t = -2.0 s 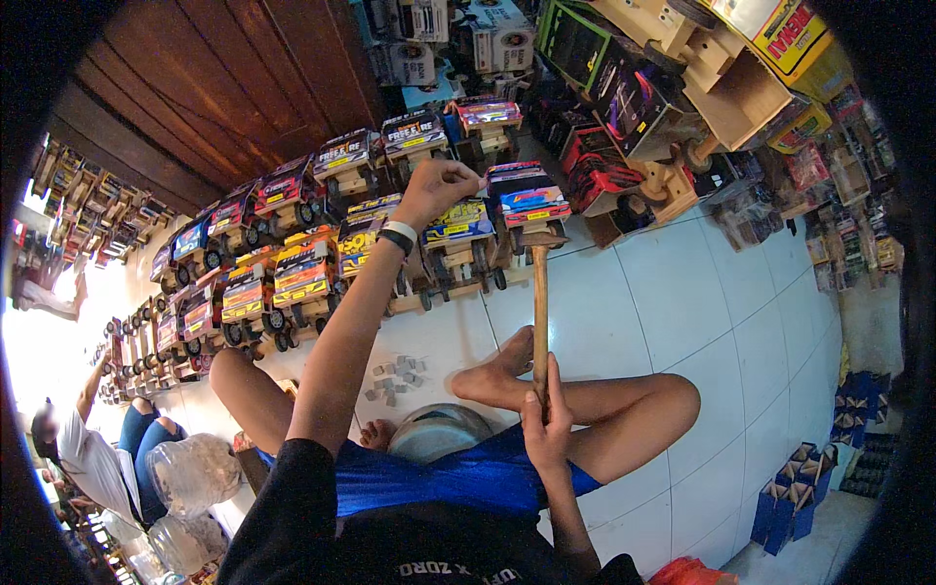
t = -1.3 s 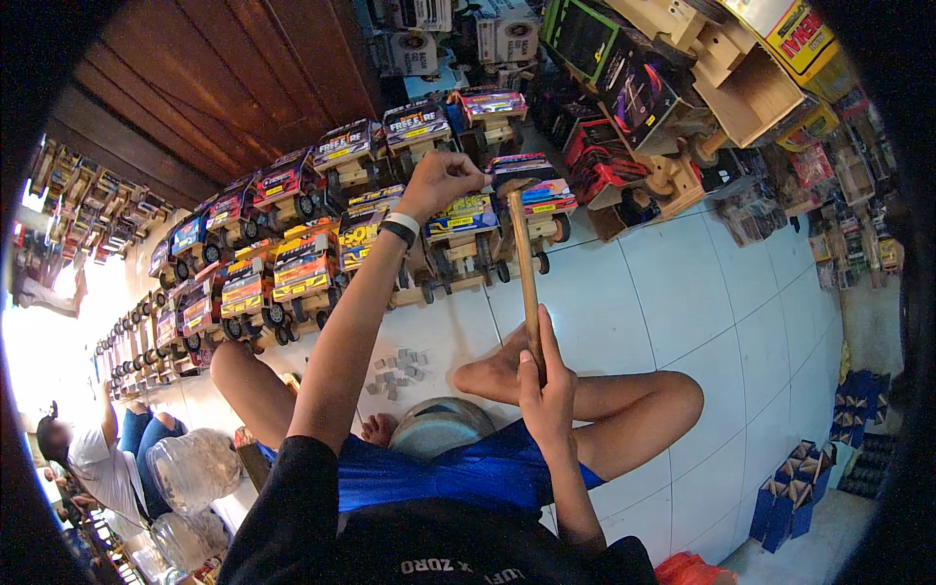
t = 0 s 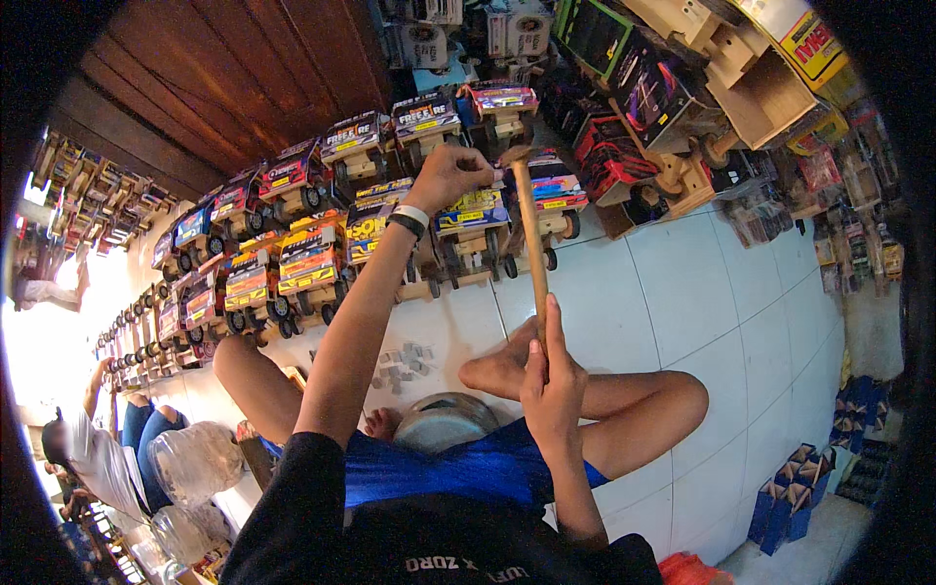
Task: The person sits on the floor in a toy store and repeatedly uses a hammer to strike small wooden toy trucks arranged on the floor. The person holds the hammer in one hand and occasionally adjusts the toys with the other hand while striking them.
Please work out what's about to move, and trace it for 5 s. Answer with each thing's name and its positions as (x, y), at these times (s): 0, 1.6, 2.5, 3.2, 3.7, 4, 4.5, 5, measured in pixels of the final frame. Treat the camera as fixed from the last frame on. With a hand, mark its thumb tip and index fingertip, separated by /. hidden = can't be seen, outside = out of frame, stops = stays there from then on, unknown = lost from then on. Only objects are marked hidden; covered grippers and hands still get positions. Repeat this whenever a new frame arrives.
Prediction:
wooden-handled hammer: (532, 241) (585, 313) (582, 313) (586, 316) (583, 315) (581, 314) (579, 313) (596, 305)
small grey square piece: hidden hidden (439, 342) (532, 190) (533, 149) (530, 141) (560, 154) (563, 169)
left hand: (490, 175)/(485, 176) (412, 354)/(411, 350) (437, 341)/(443, 339) (536, 203)/(541, 174) (535, 154)/(539, 137) (530, 141)/(532, 123) (562, 155)/(557, 152) (567, 161)/(562, 162)
right hand: (537, 344)/(552, 295) (564, 387)/(585, 353) (558, 381)/(582, 350) (559, 380)/(584, 351) (557, 380)/(585, 348) (557, 380)/(583, 349) (555, 377)/(583, 347) (568, 371)/(597, 339)

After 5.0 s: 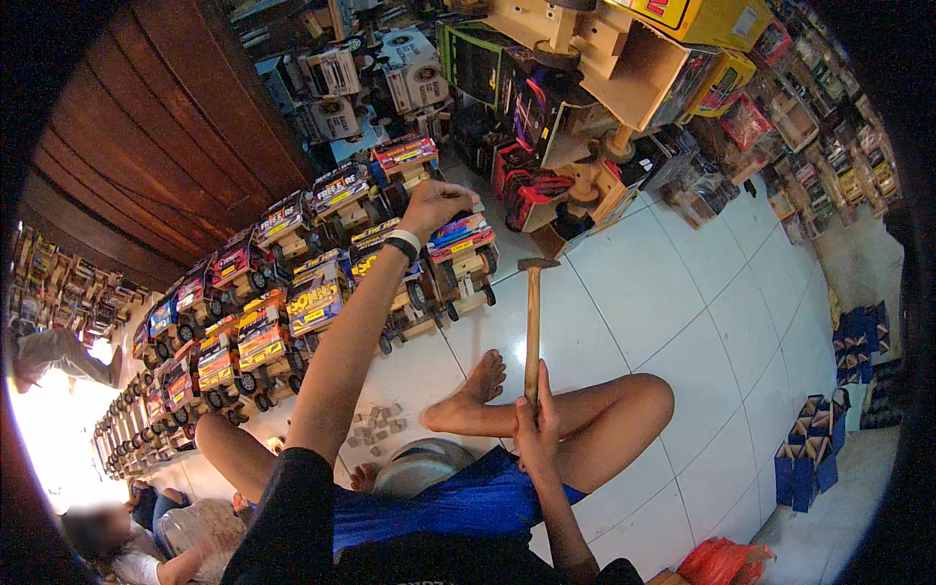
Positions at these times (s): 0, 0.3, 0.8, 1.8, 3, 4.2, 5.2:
wooden-handled hammer: (534, 329) (533, 293) (507, 269) (506, 269) (551, 336) (503, 155) (491, 142)
left hand: (478, 199)/(476, 200) (477, 201)/(476, 202) (473, 201)/(474, 202) (478, 202)/(478, 199) (385, 416)/(375, 409) (398, 405)/(385, 401) (386, 383)/(394, 374)
right hand: (521, 398)/(542, 361) (535, 376)/(553, 331) (521, 356)/(535, 302) (537, 346)/(540, 286) (538, 383)/(558, 358) (502, 243)/(536, 196) (506, 218)/(519, 190)

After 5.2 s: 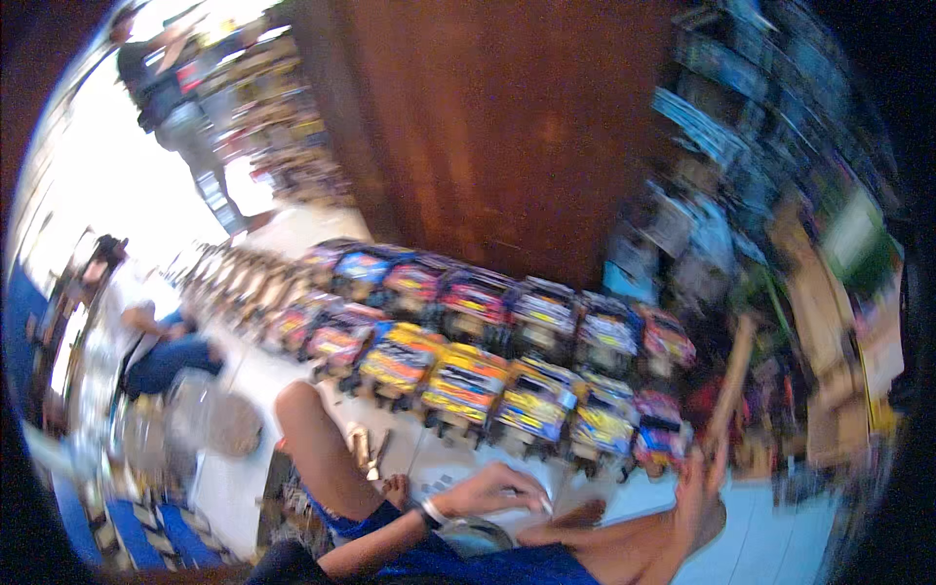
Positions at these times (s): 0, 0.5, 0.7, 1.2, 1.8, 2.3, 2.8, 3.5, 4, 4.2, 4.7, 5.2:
wooden-handled hammer: (730, 388) (711, 419) (700, 432) (705, 407) (701, 392) (696, 386) (696, 386) (694, 390) (694, 384) (696, 386) (710, 428) (719, 396)
small grey square piece: (546, 505) (672, 324) (682, 326) (683, 329) (682, 327) (680, 323) (681, 323) (679, 324) (684, 327) (685, 328) stops
left hand: (536, 504)/(543, 500) (668, 324)/(667, 319) (679, 321)/(678, 318) (677, 323)/(674, 321) (675, 321)/(673, 320) (673, 318)/(672, 316) (678, 319)/(676, 318) (674, 316)/(676, 319) (675, 312)/(676, 314) (675, 316)/(677, 318) (640, 429)/(640, 426) (476, 501)/(466, 498)
right hand: (698, 452)/(716, 434) (671, 494)/(711, 457) (669, 503)/(703, 471) (676, 475)/(708, 443) (674, 458)/(708, 422) (669, 451)/(704, 414) (675, 450)/(703, 412) (679, 452)/(709, 412) (676, 459)/(707, 413) (677, 458)/(705, 413) (679, 474)/(717, 447) (673, 435)/(708, 420)

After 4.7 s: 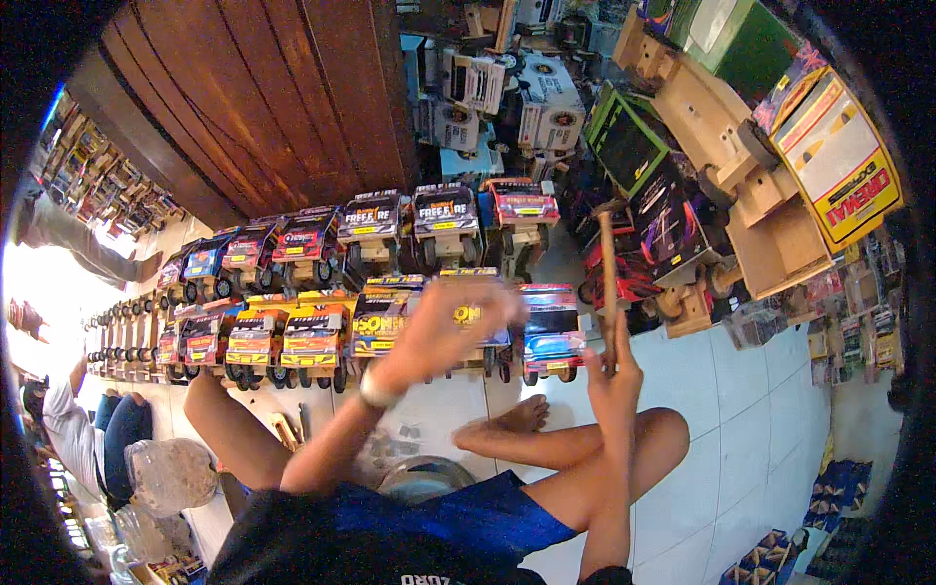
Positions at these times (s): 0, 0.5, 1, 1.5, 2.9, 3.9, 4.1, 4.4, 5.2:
wooden-handled hammer: (608, 285) (611, 247) (602, 246) (621, 247) (533, 304) (497, 264) (494, 259) (494, 251) (488, 256)
small grey square piece: hidden hidden hidden hidden (476, 188) (494, 188) (498, 187) (482, 187) (484, 190)
left hand: (504, 313)/(509, 309) (409, 441)/(400, 441) (375, 445)/(372, 441) (379, 433)/(370, 423) (475, 190)/(473, 187) (488, 191)/(488, 188) (490, 191)/(486, 189) (481, 193)/(482, 189) (478, 192)/(479, 189)
right hand: (592, 347)/(627, 304) (571, 305)/(610, 277) (570, 310)/(610, 277) (580, 317)/(624, 288) (523, 396)/(552, 347) (506, 346)/(521, 292) (505, 342)/(520, 294) (506, 350)/(516, 299) (504, 344)/(510, 293)

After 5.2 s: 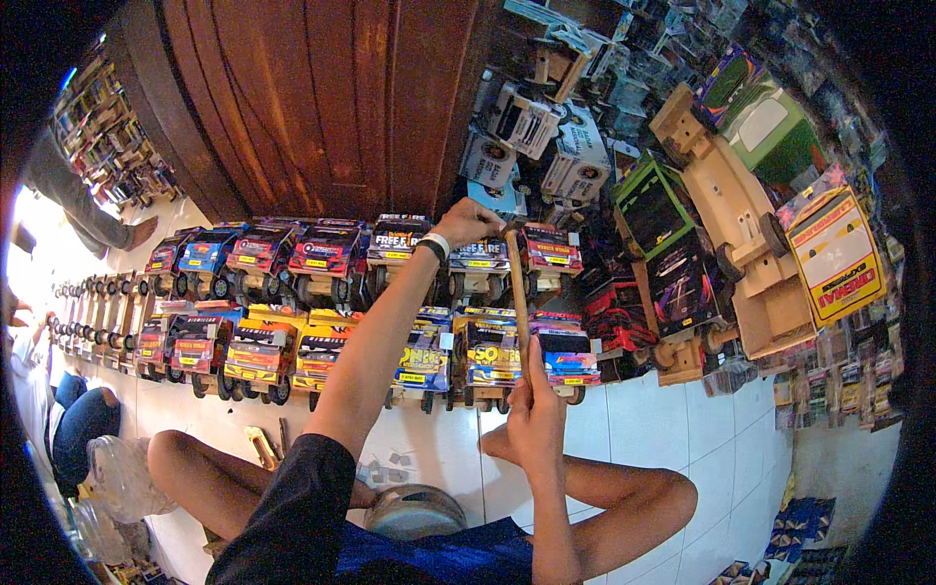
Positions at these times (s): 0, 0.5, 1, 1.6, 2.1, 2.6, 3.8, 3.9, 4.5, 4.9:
wooden-handled hammer: (519, 300) (521, 300) (532, 287) (516, 304) (563, 317) (562, 331) (544, 338) (545, 335) (499, 318) (472, 300)
small grey square piece: hidden hidden hidden hidden hidden hidden (387, 340) (395, 310) (430, 224) (432, 225)
left hand: (499, 230)/(500, 227) (500, 230)/(500, 228) (502, 231)/(500, 229) (504, 228)/(506, 224) (422, 430)/(430, 433) (373, 468)/(367, 452) (388, 353)/(395, 345) (388, 318)/(396, 307) (427, 219)/(425, 220) (430, 222)/(429, 221)
right hand: (524, 384)/(537, 337) (523, 384)/(538, 338) (525, 383)/(541, 336) (530, 393)/(537, 342) (554, 399)/(575, 361) (548, 410)/(570, 374) (534, 422)/(551, 385) (533, 420)/(550, 383) (503, 410)/(517, 367) (478, 390)/(494, 340)

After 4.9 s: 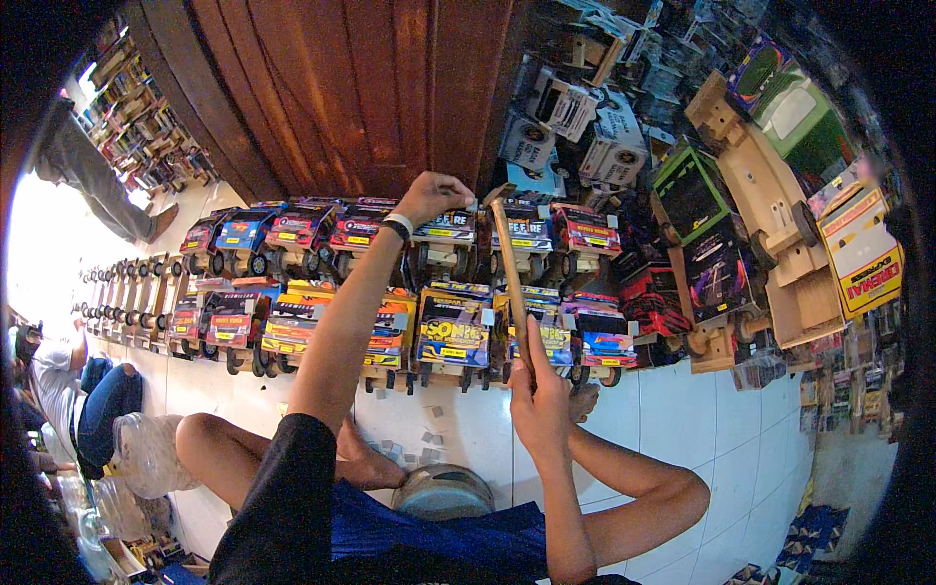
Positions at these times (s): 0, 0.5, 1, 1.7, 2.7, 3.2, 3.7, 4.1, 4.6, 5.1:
wooden-handled hammer: (513, 278) (491, 273) (489, 273) (492, 264) (480, 274) (487, 268) (517, 278) (586, 345) (579, 344) (575, 358)
left hand: (471, 202)/(469, 201) (467, 201)/(466, 199) (468, 202)/(468, 201) (469, 200)/(467, 200) (469, 201)/(473, 200) (470, 203)/(472, 202) (470, 188)/(469, 180) (411, 454)/(411, 444) (390, 470)/(376, 431) (388, 436)/(380, 409)
right hand: (517, 367)/(534, 318) (500, 357)/(514, 308) (496, 356)/(511, 308) (488, 360)/(508, 311) (497, 355)/(508, 307) (502, 358)/(513, 308) (519, 374)/(540, 326) (562, 430)/(590, 397) (550, 433)/(574, 400) (547, 441)/(572, 408)

